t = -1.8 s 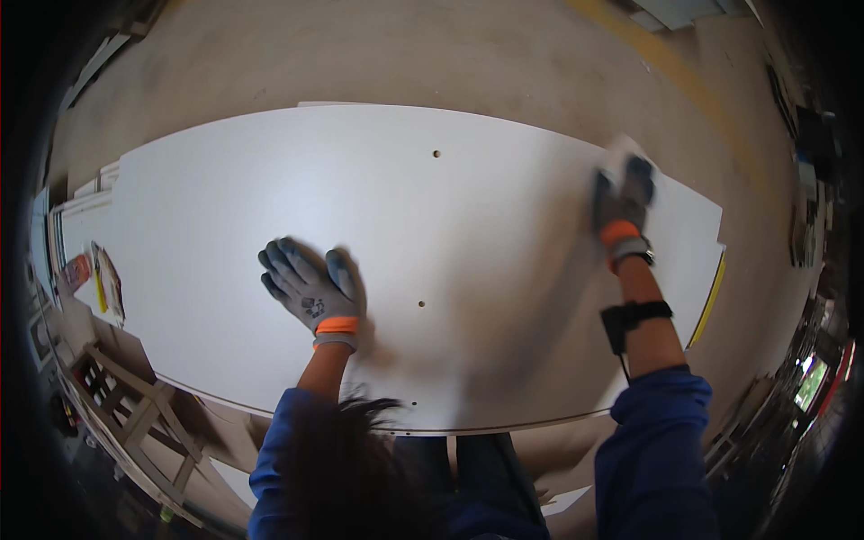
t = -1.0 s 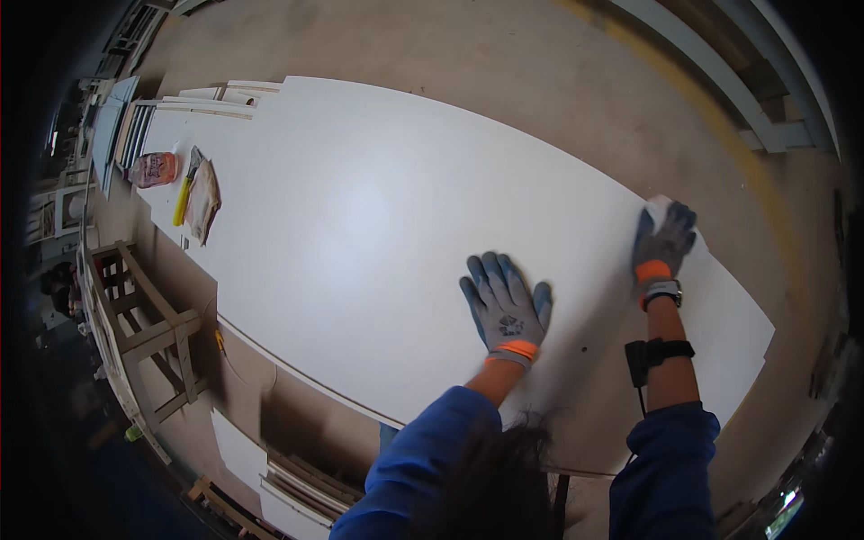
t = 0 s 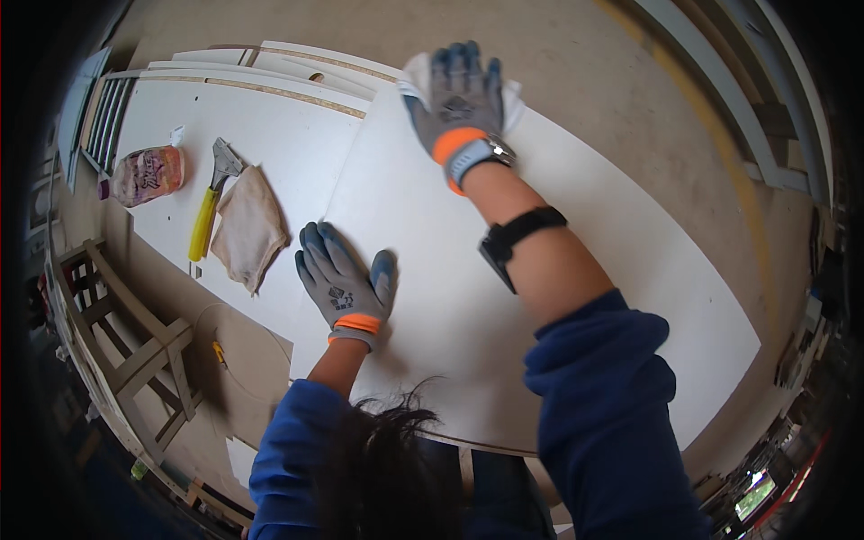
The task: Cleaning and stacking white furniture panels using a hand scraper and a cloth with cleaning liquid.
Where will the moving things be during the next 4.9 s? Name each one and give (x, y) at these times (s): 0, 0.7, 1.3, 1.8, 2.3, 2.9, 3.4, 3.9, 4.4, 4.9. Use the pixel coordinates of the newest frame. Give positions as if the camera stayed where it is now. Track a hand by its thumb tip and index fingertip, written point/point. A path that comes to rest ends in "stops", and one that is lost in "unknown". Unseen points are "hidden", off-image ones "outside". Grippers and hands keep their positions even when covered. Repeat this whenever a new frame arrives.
white wiping cloth: (459, 86) (398, 236) (353, 392) (414, 229) (687, 283) (697, 243) (575, 267) (595, 241) (613, 351) (598, 308)
left hand: (385, 258)/(323, 226) (347, 264)/(309, 235) (250, 371)/(225, 344) (299, 350)/(270, 322) (419, 321)/(388, 278) (488, 316)/(479, 272) (480, 297)/(470, 262) (371, 431)/(367, 428) (417, 401)/(421, 402) (391, 404)/(392, 393)
right hand: (411, 92)/(441, 49) (381, 298)/(370, 252) (341, 418)/(323, 400) (373, 266)/(379, 236) (671, 275)/(694, 268) (661, 256)/(688, 241) (539, 325)/(553, 288) (557, 268)/(576, 233) (573, 355)/(607, 330) (560, 346)/(583, 314)

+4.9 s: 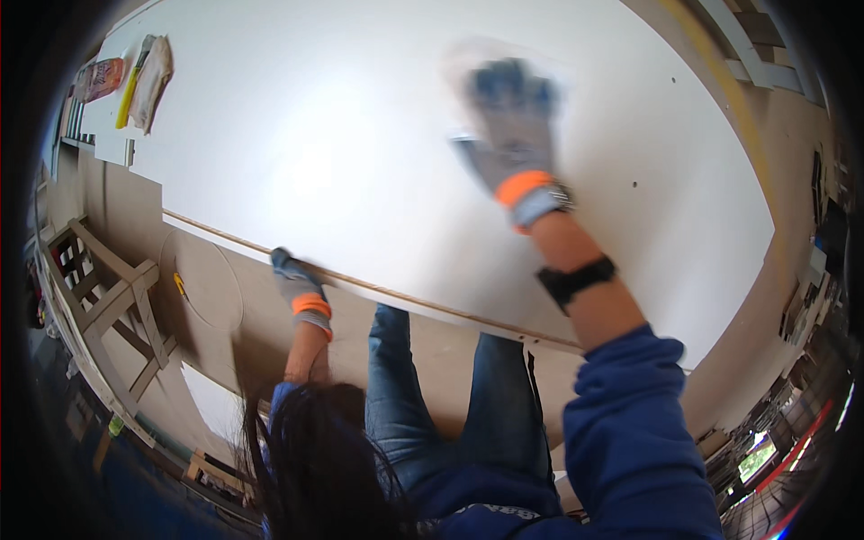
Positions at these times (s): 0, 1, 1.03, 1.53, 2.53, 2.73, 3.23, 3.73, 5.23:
white wiping cloth: (506, 74) (637, 273) (614, 259) (670, 336) (582, 102) (706, 98) (620, 64) (735, 153) (732, 279)
left hand: (284, 246)/(297, 245) (322, 334)/(288, 324) (336, 340)/(304, 328) (435, 295)/(401, 265) (540, 190)/(509, 147) (561, 181)/(542, 133) (560, 176)/(539, 129) (543, 173)/(518, 128) (705, 221)/(718, 190)
right hand: (470, 136)/(486, 84) (621, 269)/(649, 262) (595, 266)/(622, 256) (655, 326)/(678, 332) (561, 137)/(560, 95) (665, 104)/(694, 86) (585, 91)/(597, 52) (705, 146)/(726, 140) (710, 304)/(732, 275)

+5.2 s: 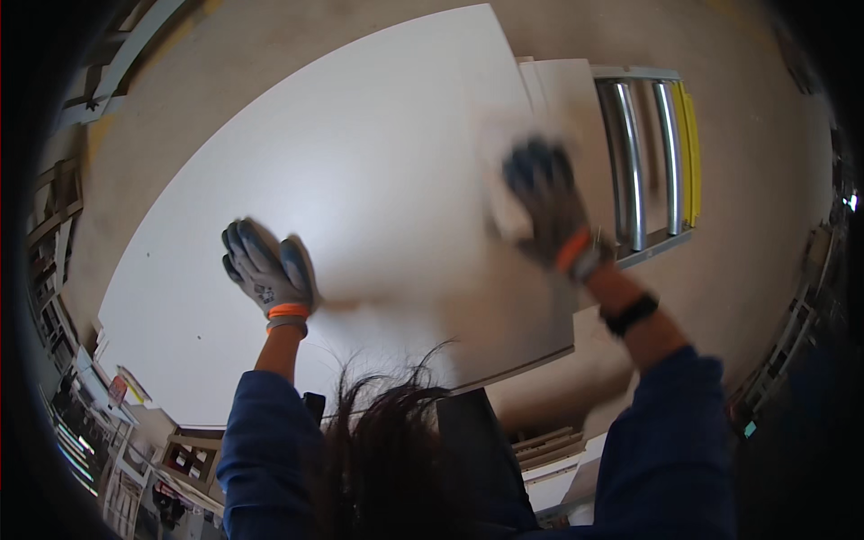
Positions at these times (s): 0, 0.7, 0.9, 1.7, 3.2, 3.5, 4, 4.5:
white wiping cloth: (524, 165) (466, 70) (502, 283) (400, 352) (214, 200) (449, 25) (522, 240) (454, 436)
left hand: (286, 243)/(241, 222) (295, 238)/(246, 216) (294, 232)/(246, 215) (409, 440)/(394, 437) (371, 396)/(394, 391) (358, 400)/(384, 391) (352, 388)/(373, 386) (453, 468)/(457, 459)
right hand: (514, 237)/(504, 169) (448, 132)/(430, 78) (513, 344)/(479, 303) (434, 378)/(395, 371) (225, 250)/(198, 218) (420, 61)/(418, 10) (525, 292)/(517, 252) (449, 426)/(432, 416)

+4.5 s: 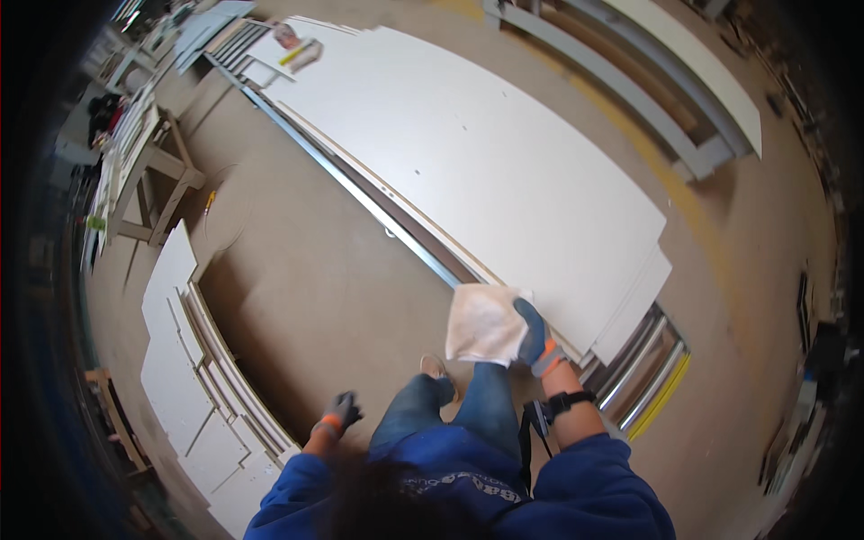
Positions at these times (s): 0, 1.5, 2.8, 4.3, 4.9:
white wiping cloth: (486, 324) (414, 204) (368, 90) (364, 272) (320, 247)
large white panel with drilled holes: (467, 142) (467, 142) (467, 142) (472, 215) (430, 189)
left hand: (350, 394)/(354, 397) (209, 243)/(210, 246) (233, 161)/(230, 171) (284, 117)/(285, 109) (391, 93)/(402, 70)
right hand: (520, 300)/(497, 298) (442, 184)/(422, 188) (344, 114)/(357, 91) (392, 259)/(383, 257) (349, 249)/(344, 252)

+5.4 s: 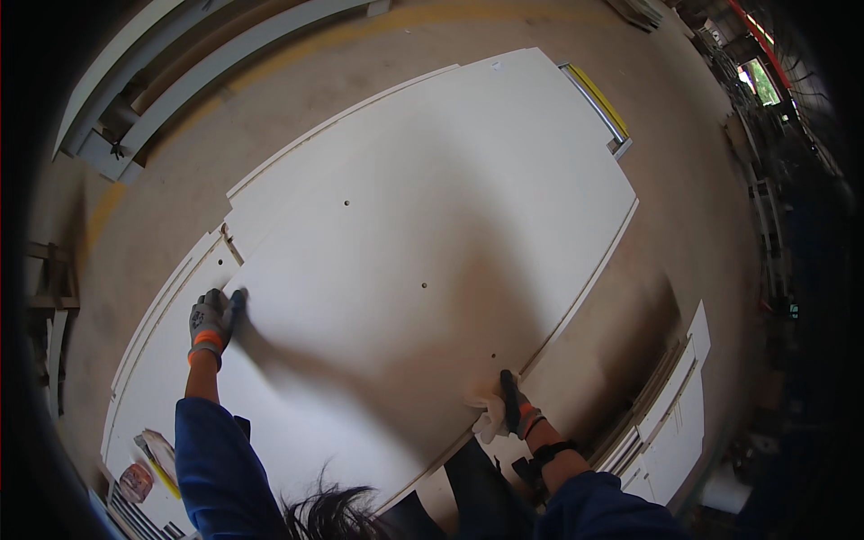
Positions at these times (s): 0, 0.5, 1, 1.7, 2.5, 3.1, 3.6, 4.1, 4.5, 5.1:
white wiping cloth: (486, 412) (502, 395) (477, 417) (546, 459) (603, 489) (571, 505) (624, 492) (660, 466) (662, 455) (659, 453)
large white panel with drilled holes: (421, 281) (416, 288) (392, 211) (613, 154) (702, 355) (628, 491) (659, 458) (666, 400) (652, 376) (622, 364)
left hand: (241, 297)/(213, 290) (189, 291)/(176, 307) (91, 276)/(87, 255) (825, 165)/(788, 112) unknown
right hand: (505, 372)/(486, 386) (521, 361)/(486, 376) (512, 386)/(491, 372) (598, 441)/(580, 420) (613, 498)/(608, 482) (581, 504)/(575, 486) (627, 497)/(625, 483) (667, 461)/(664, 454) (665, 449)/(664, 450) (665, 449)/(657, 446)

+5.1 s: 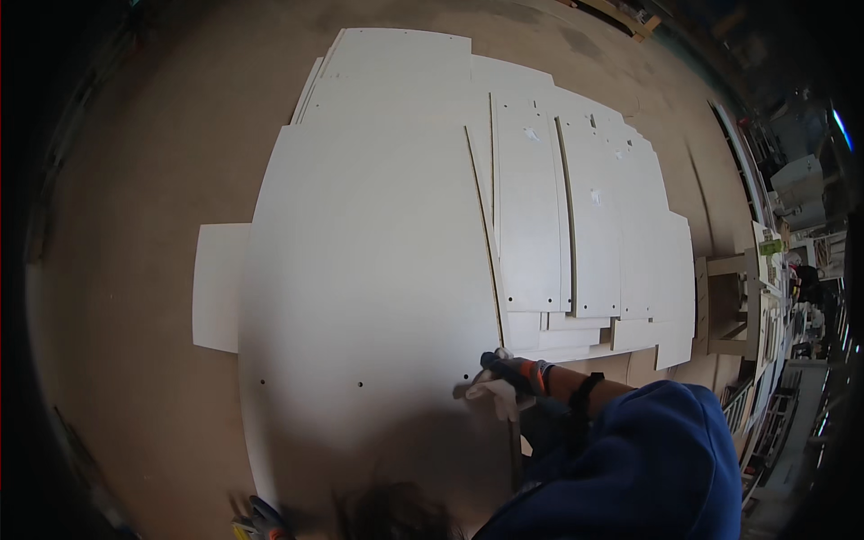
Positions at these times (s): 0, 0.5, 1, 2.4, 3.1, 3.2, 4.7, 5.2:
white wiping cloth: (491, 396) (491, 338) (482, 238) (477, 257) (495, 316) (496, 316) (588, 430) (618, 449)
large white panel with drilled holes: (365, 364) (360, 299) (371, 208) (375, 163) (371, 189) (370, 192) (378, 181) (378, 181)
left hand: (248, 494)/(253, 500) (251, 427)/(263, 443) (272, 324)/(251, 326) (349, 421)/(365, 428) (347, 402)/(371, 419) (345, 401)/(369, 416) (411, 454)/(407, 461) (434, 469)/(428, 457)
right hand: (479, 388)/(478, 389) (488, 307)/(489, 316) (462, 217)/(480, 211) (460, 241)/(486, 207) (470, 304)/(487, 260) (469, 306)/(486, 265) (584, 422)/(583, 405) (627, 442)/(621, 442)

